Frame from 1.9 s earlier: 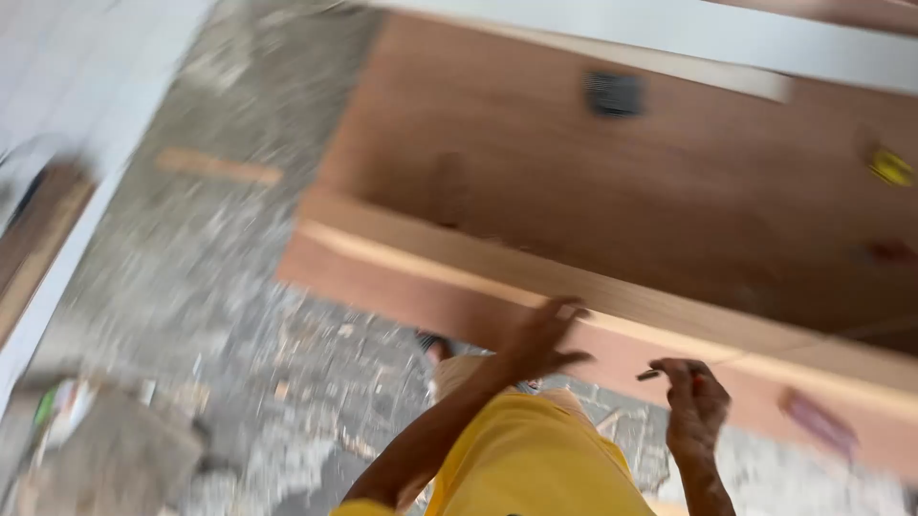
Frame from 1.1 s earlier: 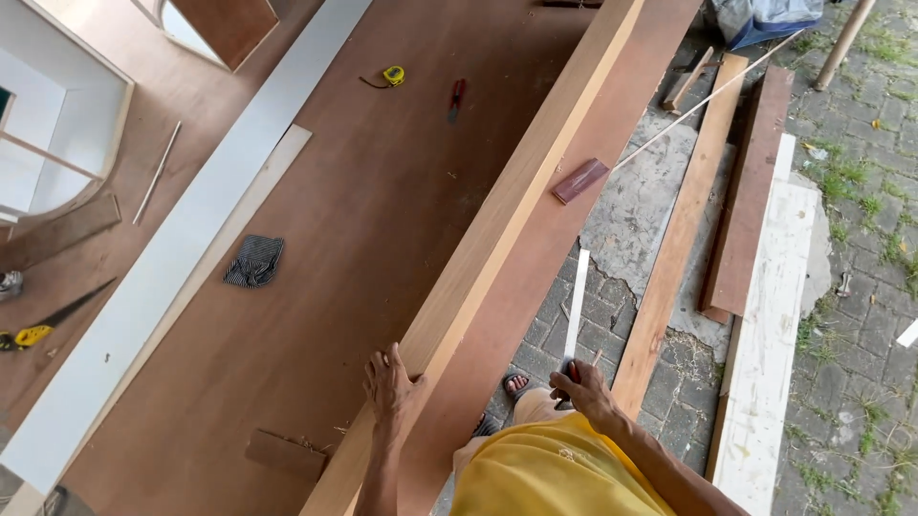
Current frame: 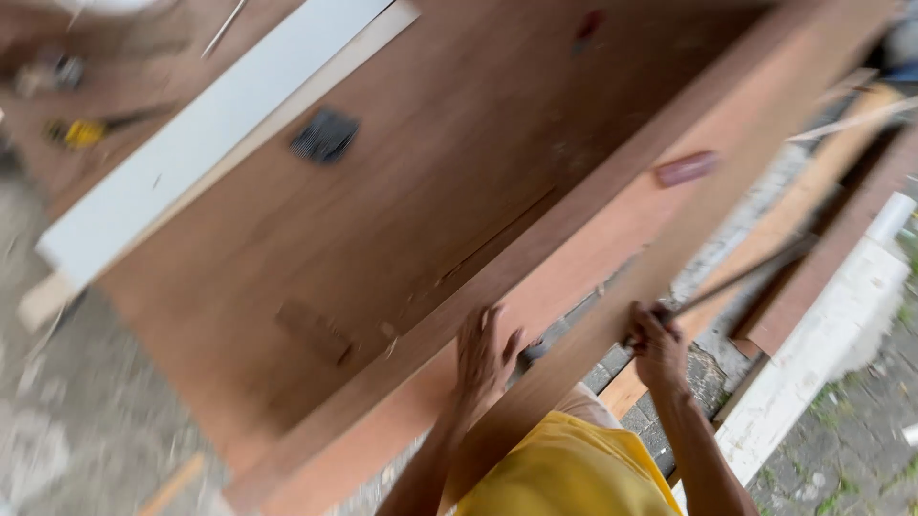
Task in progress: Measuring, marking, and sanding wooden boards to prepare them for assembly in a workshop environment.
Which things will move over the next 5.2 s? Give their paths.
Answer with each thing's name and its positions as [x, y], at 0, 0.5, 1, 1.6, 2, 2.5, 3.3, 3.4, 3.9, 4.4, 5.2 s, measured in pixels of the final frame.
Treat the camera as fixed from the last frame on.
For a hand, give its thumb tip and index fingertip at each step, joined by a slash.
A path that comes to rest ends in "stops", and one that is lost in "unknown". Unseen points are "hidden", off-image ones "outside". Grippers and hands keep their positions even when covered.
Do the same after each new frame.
metal try square: [729, 282] [673, 324] [677, 322] [668, 326] [674, 335] [677, 346] [729, 381] [733, 377] [751, 354] [726, 356] [664, 339]
long wood-grain laminate strip: [653, 280] [587, 347] [613, 322] [610, 322] [611, 332] [614, 337] [666, 372] [668, 369] [684, 351] [664, 345] [604, 328]
wide wood-grain laminated board: [552, 229] [552, 229] [552, 229] [552, 229] [552, 229] [552, 229] [552, 229] [552, 229] [608, 212] [575, 184] [521, 161]
small brown plywood offcut: [316, 331] [316, 331] [316, 331] [270, 263] [277, 235] stops
short wood-grain laminate strip: [495, 232] [495, 232] [495, 232] [495, 232] [494, 225] [509, 158] [598, 254] stops
left hand: [525, 326]/[504, 305] [493, 314]/[459, 284] [327, 314]/[337, 313] [298, 240]/[259, 272] [448, 266]/[446, 237] [453, 228]/[442, 210] [611, 307]/[602, 274] [588, 306]/[586, 282] [484, 322]/[470, 281] [442, 272]/[419, 234] [397, 236]/[376, 236]
right hand: [633, 305]/[647, 318] [621, 321]/[637, 338] [610, 342]/[619, 352] [601, 344]/[611, 345] [600, 354]/[609, 356] [604, 356]/[604, 360] [658, 393]/[660, 399] [662, 390]/[664, 394] [678, 373]/[679, 380] [652, 367]/[651, 376] [594, 347]/[596, 348]

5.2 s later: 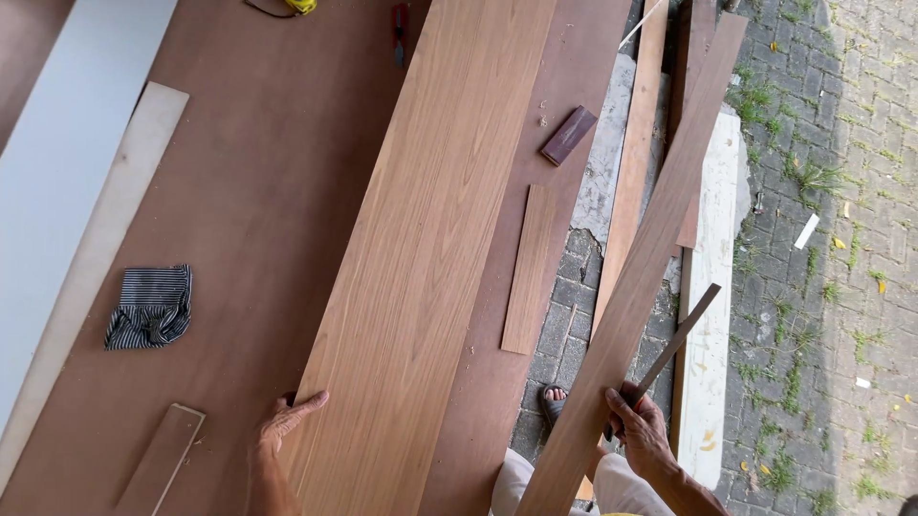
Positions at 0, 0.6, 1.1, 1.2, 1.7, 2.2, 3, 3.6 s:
metal try square: [670, 350] [608, 282] [600, 269] [602, 286] outside [699, 424] outside [624, 461]
long wood-grain laminate strip: [605, 365] [541, 328] [529, 336] [530, 323] [498, 312] [515, 331] [507, 227] [507, 227]
wide wood-grain laminated board: [423, 236] [442, 309] stops
left hand: [328, 392]/[299, 395] outside/[419, 501] outside outside [466, 445]/[452, 438] outside outside [548, 423]/[558, 453]
right hand: [609, 395]/[609, 390] [551, 323]/[559, 328] [547, 298]/[546, 296] [554, 311]/[554, 308] [664, 461]/[665, 457] [700, 443]/[710, 443] outside [690, 307]/[673, 303]

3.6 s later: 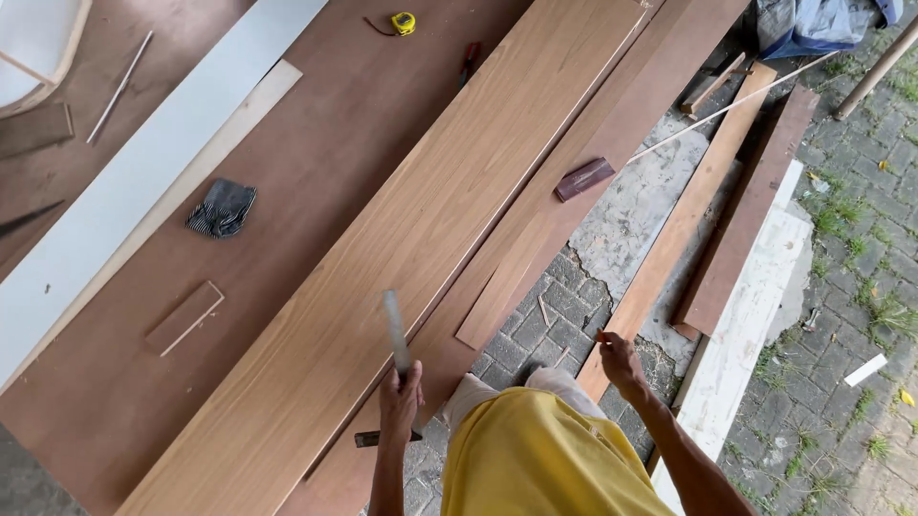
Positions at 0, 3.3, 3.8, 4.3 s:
metal try square: [399, 347] [475, 155] stops
long wood-grain laminate strip: [516, 229] [370, 487] outside [484, 256]
orange pencil: [600, 337] hidden [545, 86] [545, 86]
left hand: [418, 363]/[414, 387] [442, 503]/[427, 506] outside [573, 349]/[561, 334]

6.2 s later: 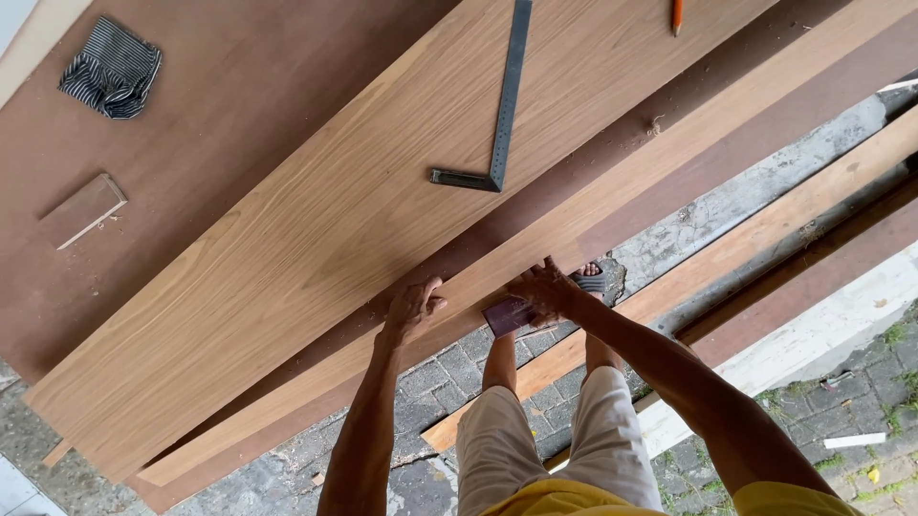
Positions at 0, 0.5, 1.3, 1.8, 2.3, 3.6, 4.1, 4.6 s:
metal try square: [508, 105] [508, 105] [508, 105] [508, 105] [508, 105] [478, 120] [571, 142] [916, 70]
long wood-grain laminate strip: [538, 241] [551, 231] [580, 226] [563, 239] [581, 232] [544, 238] stops
short wood-grain laminate strip: [499, 301] [506, 335] [578, 52] [575, 39] stops
maroon sanding block: [512, 312] [555, 355] [577, 106] [575, 35] stops
left hand: [445, 302]/[442, 283] [443, 294]/[443, 289] [443, 296]/[440, 295] [444, 284]/[442, 280] [542, 235]/[535, 227] [494, 166]/[475, 169] [632, 201]/[620, 208] outside
right hand: [534, 324]/[506, 291] [573, 375]/[557, 336] [564, 94]/[595, 113] [597, 155]/[608, 147] [706, 159]/[724, 177] outside outside outside

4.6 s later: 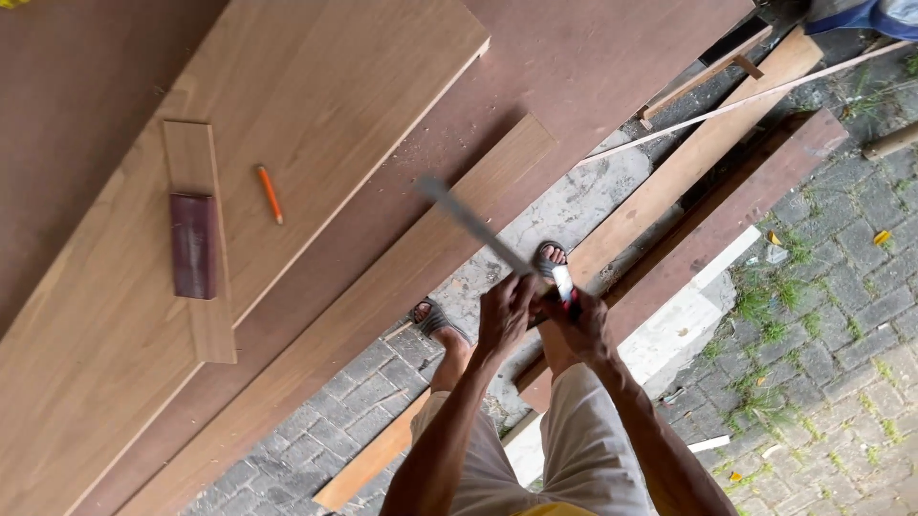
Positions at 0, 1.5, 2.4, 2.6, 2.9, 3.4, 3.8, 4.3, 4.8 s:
metal try square: [488, 238] [528, 129] [530, 126] [529, 126] [530, 125] [530, 124] [530, 126] [528, 131] [533, 139]
red utility knife: [567, 292] [590, 159] stops
left hand: [533, 277]/[531, 296] [548, 127]/[504, 93] [546, 124]/[508, 93] [547, 124]/[508, 93] [547, 125]/[509, 92] [549, 124]/[509, 92] [548, 124]/[508, 93] [546, 142]/[507, 93] [545, 149]/[504, 97]
right hand: [536, 301]/[556, 309] [575, 172]/[590, 183] stops

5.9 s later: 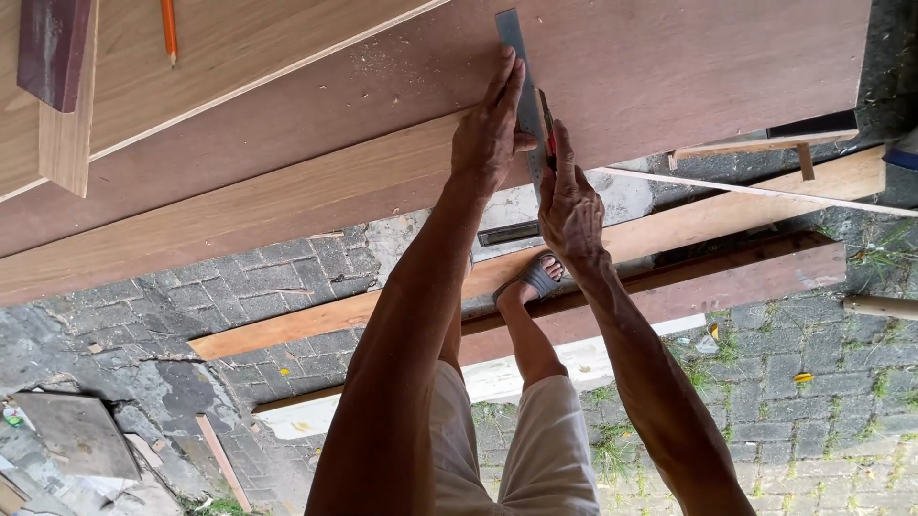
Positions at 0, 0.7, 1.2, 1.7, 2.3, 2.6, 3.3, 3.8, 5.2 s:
red utility knife: [551, 136] [540, 136] [552, 180] [548, 144] [537, 132] [536, 136] [555, 195] [539, 125] [547, 172]
right hand: [545, 168]/[561, 128] [539, 168]/[548, 127] [549, 214]/[559, 175] [548, 178]/[558, 140] [537, 165]/[546, 124] [538, 171]/[545, 130] [551, 225]/[561, 184] [535, 159]/[547, 118] [548, 210]/[555, 169]

